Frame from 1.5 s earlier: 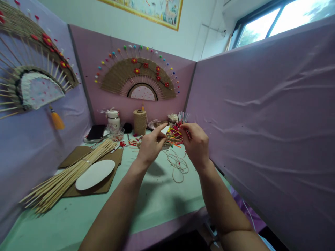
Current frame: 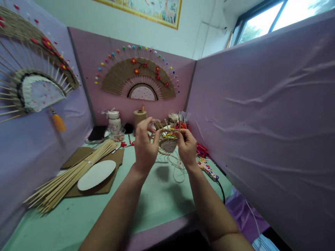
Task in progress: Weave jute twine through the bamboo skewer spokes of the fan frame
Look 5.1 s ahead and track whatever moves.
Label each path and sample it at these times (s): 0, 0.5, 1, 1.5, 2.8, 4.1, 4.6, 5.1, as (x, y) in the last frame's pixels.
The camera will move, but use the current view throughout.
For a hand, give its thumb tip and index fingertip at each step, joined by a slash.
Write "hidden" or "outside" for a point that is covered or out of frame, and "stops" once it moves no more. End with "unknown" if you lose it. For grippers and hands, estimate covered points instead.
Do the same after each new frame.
bamboo skewer fan frame: (168, 139) (168, 139) (165, 143) (167, 144) (165, 142) (160, 143) stops
left hand: (159, 131)/(152, 117) (164, 134)/(153, 115) (159, 135)/(151, 111) (162, 139)/(164, 114) (165, 134)/(162, 115) (158, 133)/(156, 114) (160, 133)/(158, 116) (157, 131)/(156, 116)
right hand: (177, 131)/(176, 134) (178, 132)/(176, 136) (176, 136)/(174, 139) (175, 139)/(173, 142) (179, 136)/(182, 129) (184, 144)/(182, 142) (169, 143)/(174, 135) (171, 138)/(167, 137)

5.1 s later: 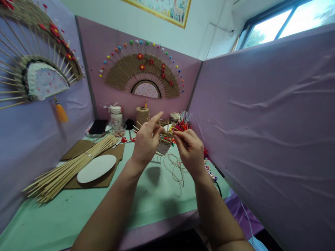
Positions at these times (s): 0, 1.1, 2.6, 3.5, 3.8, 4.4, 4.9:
bamboo skewer fan frame: (165, 142) (169, 132) (165, 139) (161, 141) stops
left hand: (162, 128)/(162, 113) (173, 133)/(173, 123) (159, 124)/(160, 123) (163, 129)/(161, 122) (164, 128)/(161, 125) (163, 127)/(159, 128) (160, 125)/(156, 120)
right hand: (175, 136)/(171, 134) (175, 129)/(171, 129) (173, 109)/(170, 112) (168, 129)/(168, 131) (169, 129)/(169, 132) (181, 118)/(178, 121) (176, 129)/(175, 131)

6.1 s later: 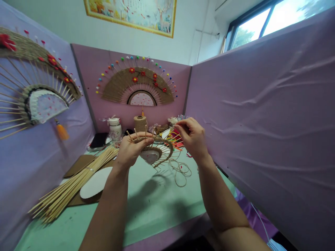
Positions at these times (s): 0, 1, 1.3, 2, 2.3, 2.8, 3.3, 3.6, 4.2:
bamboo skewer fan frame: (155, 149) (151, 148) (154, 145) (166, 133) (164, 136) (162, 140) (162, 138) (163, 140) (159, 143)
loose jute twine strand: (179, 171) (173, 171) (175, 170) (178, 170) (176, 170) (174, 169) (174, 169) (174, 171) (172, 171)
left hand: (154, 138)/(152, 135) (146, 131)/(145, 129) (144, 131)/(144, 129) (146, 135)/(135, 129) (160, 141)/(156, 133) (158, 139)/(144, 121) (134, 137)/(121, 127) (160, 139)/(147, 122) (157, 138)/(147, 123)
right hand: (176, 125)/(175, 127) (166, 138)/(169, 138) (167, 133)/(170, 130) (169, 128)/(171, 126) (166, 131)/(169, 129) (166, 132)/(169, 130) (169, 129)/(172, 127) (166, 132)/(169, 130) (162, 136)/(163, 128)

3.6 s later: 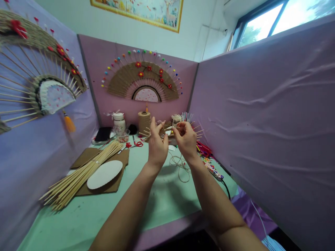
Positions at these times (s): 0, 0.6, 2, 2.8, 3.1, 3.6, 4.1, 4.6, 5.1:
bamboo skewer fan frame: (171, 136) (166, 139) (162, 141) (164, 143) (163, 145) (162, 150) (165, 152) stops
left hand: (167, 135)/(155, 117) (164, 133)/(154, 119) (158, 132)/(153, 123) (158, 131)/(152, 125) (159, 134)/(153, 128) (157, 139)/(150, 131) (160, 139)/(158, 128) (164, 144)/(157, 126) (163, 142)/(159, 128)
right hand: (173, 128)/(176, 126) (169, 132)/(170, 124) (175, 139)/(175, 142) (176, 134)/(179, 132) (176, 137)/(179, 132) (171, 140)/(169, 141) (172, 142)/(170, 142) stops

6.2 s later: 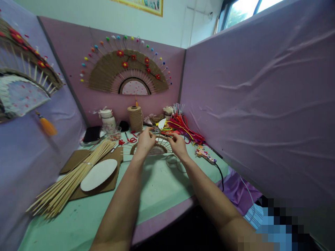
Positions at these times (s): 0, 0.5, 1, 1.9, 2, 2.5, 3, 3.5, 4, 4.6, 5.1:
bamboo skewer fan frame: (157, 146) (156, 148) (150, 147) (149, 149) (149, 149) (150, 149) (152, 149) (154, 150) (161, 145) (156, 141) (159, 139)
loose jute twine strand: (175, 160) (176, 160) (177, 159) (175, 161) (175, 162) (175, 157) (174, 155) (178, 158) (181, 162) stops
left hand: (154, 135)/(153, 129) (154, 137)/(151, 124) (162, 138)/(166, 123) (159, 143)/(163, 126) (160, 142)/(162, 126) (159, 140)/(161, 127) (161, 140)/(162, 126) (161, 139)/(162, 127) (161, 131)/(162, 125) (148, 122)/(148, 118) (154, 126)/(143, 107)
right hand: (169, 137)/(167, 136) (168, 141)/(163, 139) (168, 142)/(163, 140) (172, 144)/(175, 142) (173, 143)/(176, 141) (176, 142)/(176, 143) (177, 141)/(176, 143) (178, 137)/(177, 138) (177, 139)/(177, 138) (171, 129)/(169, 129) (170, 128)/(169, 128)

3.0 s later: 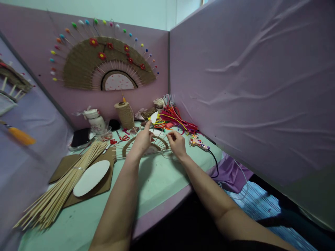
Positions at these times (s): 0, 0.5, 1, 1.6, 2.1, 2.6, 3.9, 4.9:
bamboo skewer fan frame: (143, 145) (146, 145) (151, 140) (144, 136) (147, 134) (146, 135) (143, 131) (145, 136)
loose jute twine strand: (166, 149) (170, 150) (173, 154) (174, 154) (173, 155) (173, 155) (172, 153) (167, 159)
left hand: (152, 135)/(151, 120) (152, 134)/(151, 121) (149, 126)/(150, 119) (133, 118)/(132, 114) (138, 121)/(122, 102) (149, 128)/(132, 104) (148, 124)/(136, 106) (145, 120)/(135, 114)
right hand: (168, 134)/(168, 136) (169, 130)/(168, 131) (168, 131)/(167, 130) (159, 122)/(157, 123) (157, 121)/(157, 122) (157, 124)/(156, 125) (166, 108)/(164, 111) (163, 127)/(162, 127)

